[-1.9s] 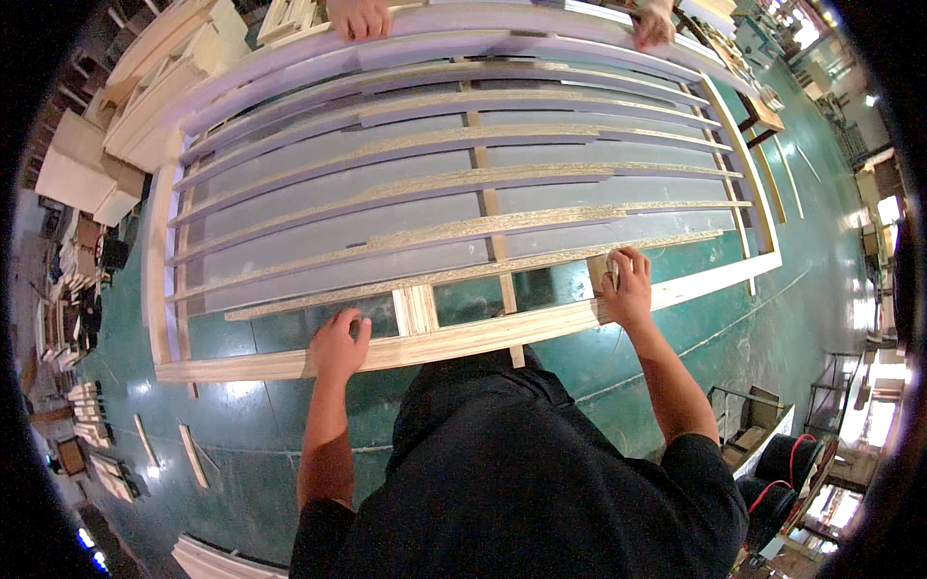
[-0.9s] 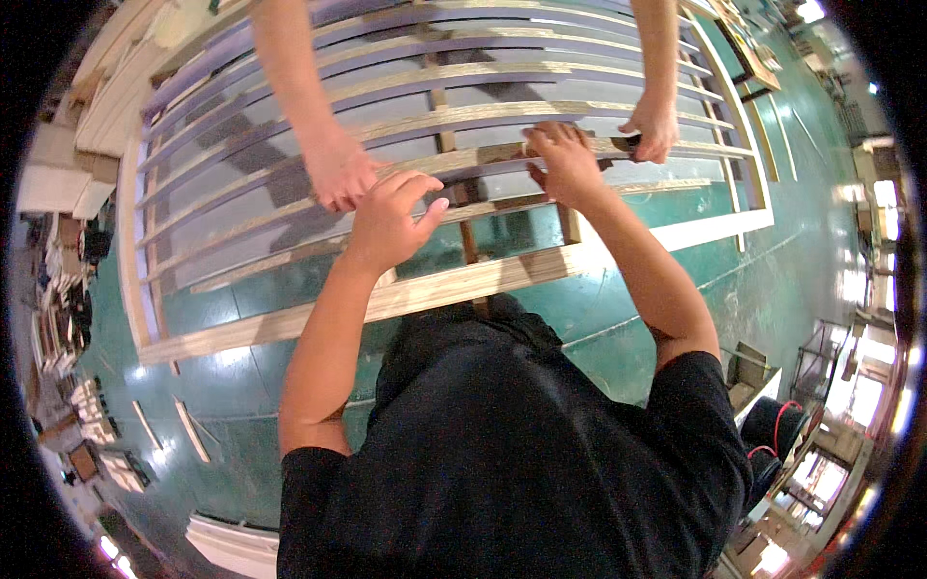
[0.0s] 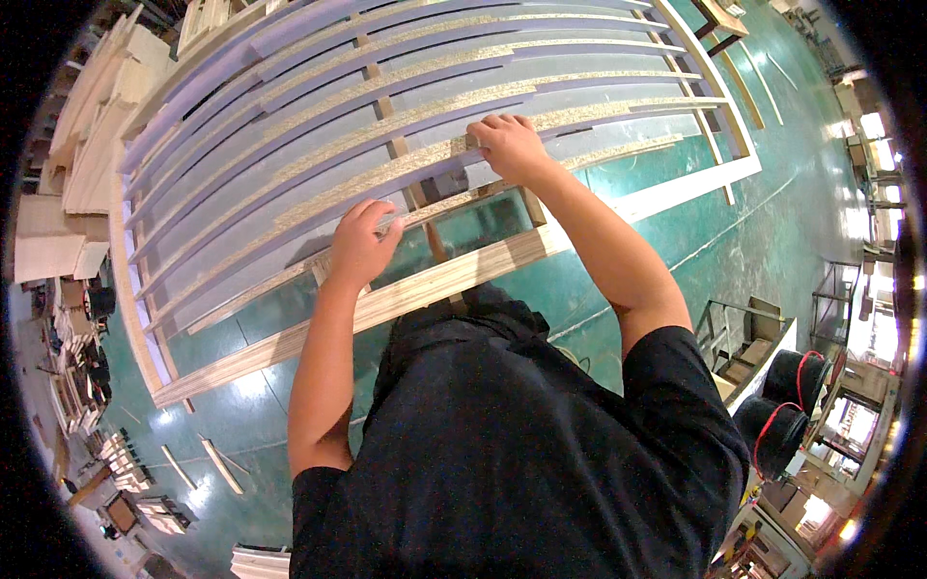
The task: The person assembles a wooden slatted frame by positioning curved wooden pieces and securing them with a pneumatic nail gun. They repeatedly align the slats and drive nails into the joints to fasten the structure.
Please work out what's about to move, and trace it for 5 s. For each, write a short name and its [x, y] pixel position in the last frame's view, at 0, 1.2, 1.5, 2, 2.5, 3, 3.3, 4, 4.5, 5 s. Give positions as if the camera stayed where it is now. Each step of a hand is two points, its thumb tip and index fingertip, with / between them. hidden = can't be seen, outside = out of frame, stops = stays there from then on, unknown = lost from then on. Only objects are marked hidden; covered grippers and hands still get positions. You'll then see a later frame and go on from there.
left hand: [398, 224]/[389, 212] [295, 237]/[289, 229] [259, 262]/[256, 257] [236, 269]/[234, 263] [233, 274]/[230, 260] [300, 238]/[289, 207] [296, 238]/[285, 213] [294, 239]/[283, 213] [304, 230]/[293, 204] [307, 185]/[284, 164]
right hand: [484, 150]/[470, 132] [500, 147]/[484, 125] [506, 148]/[489, 121] [513, 141]/[490, 120] [503, 145]/[483, 129] [493, 152]/[469, 136] [506, 150]/[485, 136] [498, 156]/[480, 137] [516, 144]/[496, 124] [523, 141]/[511, 106]

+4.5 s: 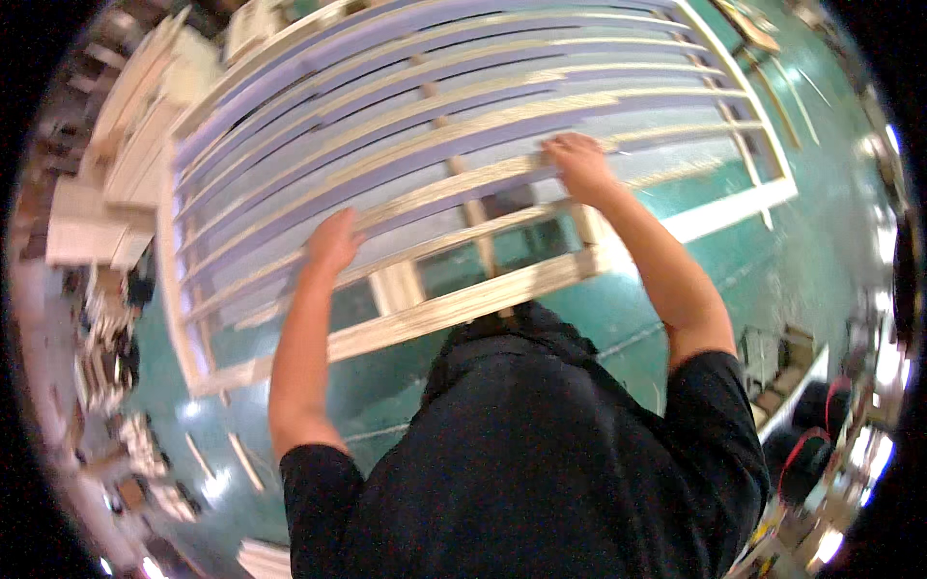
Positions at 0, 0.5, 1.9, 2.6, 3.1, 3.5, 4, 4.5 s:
left hand: [362, 238]/[353, 212] [369, 195]/[347, 172] [324, 206]/[318, 204] [380, 181]/[374, 157] [392, 176]/[386, 159] [408, 169]/[391, 145] [440, 141]/[421, 131] [437, 145]/[420, 137]
right hand: [568, 168]/[550, 147] [575, 165]/[565, 131] [531, 135]/[510, 119] [517, 134]/[497, 121] [520, 130]/[505, 122] [497, 115]/[486, 88] [498, 106]/[491, 77] [489, 110]/[488, 84]

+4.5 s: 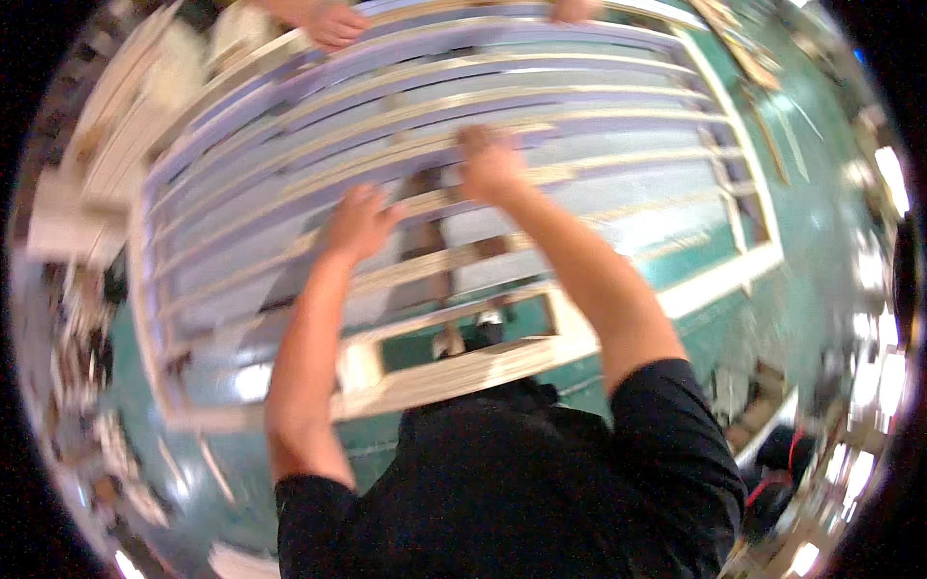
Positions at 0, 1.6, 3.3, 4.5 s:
yellow and black pneumatic nail gun: hidden hidden [619, 548] [419, 426]
curved lavender-faced wooden slat: [407, 156] [398, 161] [153, 288] [153, 288]
left hand: [403, 207]/[387, 192] [284, 211]/[285, 181] [440, 447]/[435, 438] [176, 371]/[162, 347]
right hand: [464, 167]/[466, 136] [504, 142]/[492, 132] [605, 545]/[603, 548] [412, 443]/[422, 439]

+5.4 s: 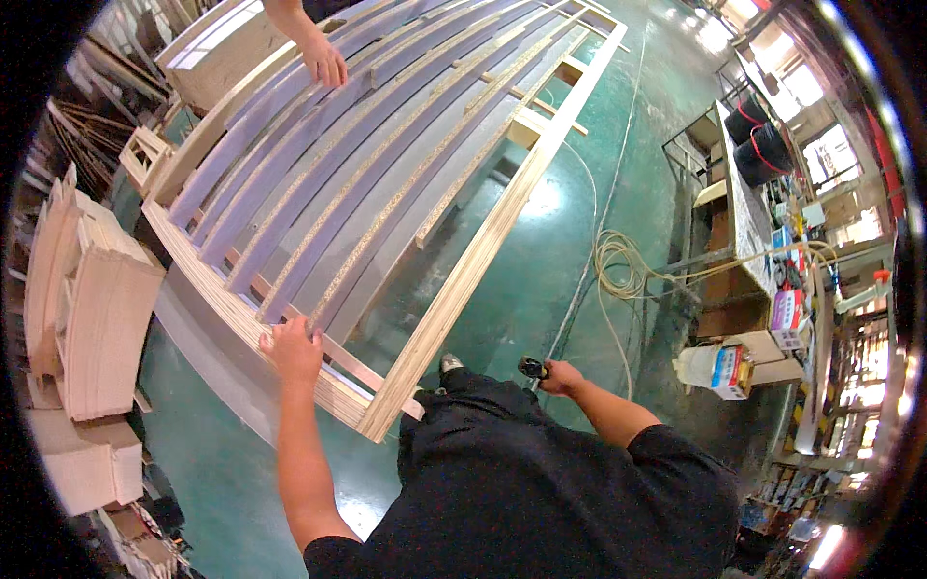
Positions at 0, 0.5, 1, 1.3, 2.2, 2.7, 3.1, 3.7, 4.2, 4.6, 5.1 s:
yellow and black pneumatic nail gun: [535, 371] [538, 381] [535, 384] [534, 380] [526, 407] [407, 432] [340, 394] [332, 363] stops
curved lavender-faced wooden slat: [475, 104] [432, 159] [408, 193] [410, 192] [389, 221] stops
left hand: [315, 332]/[303, 322] [313, 338]/[299, 326] [306, 332]/[291, 313] [306, 348]/[294, 333] [306, 365]/[299, 313] [302, 374]/[320, 324] [300, 370]/[327, 324] stops
right hand: [540, 385]/[545, 374] [545, 394]/[546, 381] [544, 396]/[546, 383] [542, 392]/[544, 379] [516, 431]/[528, 413] [404, 461]/[405, 436] [342, 424]/[343, 398] [327, 391]/[328, 369] stops

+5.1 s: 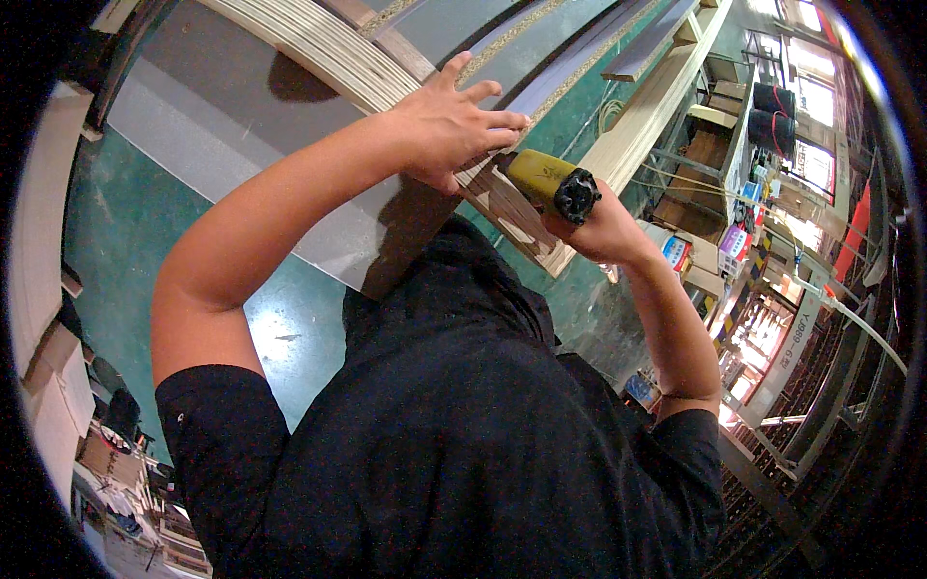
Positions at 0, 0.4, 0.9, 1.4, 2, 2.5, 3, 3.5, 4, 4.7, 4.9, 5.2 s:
yellow and black pneumatic nail gun: [555, 184] [556, 185] [556, 189] [553, 189] [552, 186] [550, 188] [532, 237] [548, 249] [498, 150] [508, 134] stops
curved lavender-faced wooden slat: [530, 14] [530, 14] [530, 14] [530, 14] [530, 14] [530, 14] [530, 14] outside [552, 6] [561, 1] stops
left hand: [444, 185]/[514, 135] [445, 186]/[512, 135] [446, 183]/[512, 135] [440, 185]/[511, 133] [439, 185]/[512, 132] [439, 187]/[511, 134] [421, 166]/[503, 104] [389, 130]/[464, 74] [403, 139]/[464, 84] stops
right hand: [544, 222]/[531, 190] [545, 220]/[532, 192] [549, 225]/[533, 195] [543, 227]/[531, 193] [543, 223]/[531, 190] [545, 228]/[540, 204] [544, 269]/[534, 240] [551, 278]/[540, 236] [489, 190]/[485, 141] [487, 174]/[485, 140] [489, 171]/[486, 140] [496, 175]/[494, 148]

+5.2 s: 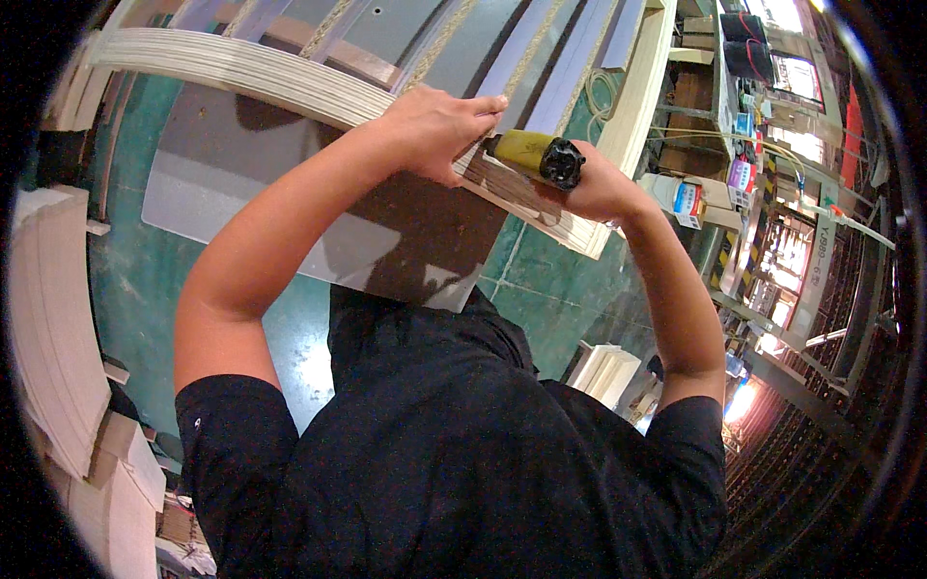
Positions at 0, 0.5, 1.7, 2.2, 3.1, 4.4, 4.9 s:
yellow and black pneumatic nail gun: [540, 156] [534, 189] [468, 120] [471, 121] [439, 128] [385, 133] [376, 136]
curved lavender-faced wooden slat: [453, 17] [453, 17] outside outside stops
left hand: [454, 174]/[492, 114] [441, 175]/[489, 115] [377, 142]/[422, 83] [375, 142]/[426, 81] [296, 116]/[346, 40] [367, 30]/outside [357, 34]/outside
right hand: [537, 193]/[529, 169] [535, 224]/[524, 190] [466, 156]/[455, 124] [461, 156]/[462, 130] [445, 161]/[441, 130] [406, 164]/[404, 139] [402, 165]/[393, 136]

